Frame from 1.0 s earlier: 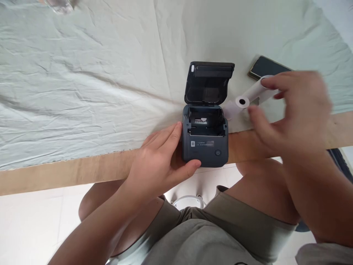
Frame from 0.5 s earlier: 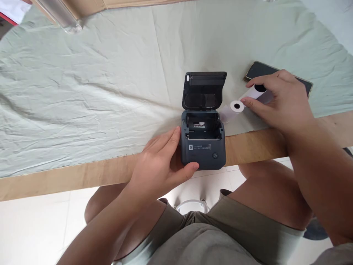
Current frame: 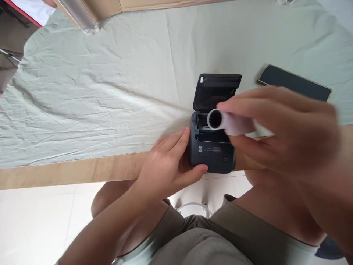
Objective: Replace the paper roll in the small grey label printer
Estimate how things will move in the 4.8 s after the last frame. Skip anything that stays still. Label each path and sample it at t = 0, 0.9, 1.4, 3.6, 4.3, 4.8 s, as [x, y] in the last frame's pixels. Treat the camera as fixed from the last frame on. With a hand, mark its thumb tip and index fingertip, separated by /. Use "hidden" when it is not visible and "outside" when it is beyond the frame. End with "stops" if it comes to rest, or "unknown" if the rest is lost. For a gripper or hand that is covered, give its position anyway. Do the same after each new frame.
white paper roll with wide black core: [229, 121] [213, 137] [214, 140] hidden hidden hidden
left hand: [204, 161]/[193, 129] [205, 140]/[191, 116] [204, 148]/[186, 114] [219, 171]/[203, 114] [219, 174]/[200, 124] [214, 172]/[197, 121]
right hand: [236, 123]/[216, 111] [221, 154]/[216, 154] [250, 118]/[244, 104] [220, 135]/[241, 157] [226, 135]/[256, 145] [225, 133]/[247, 145]

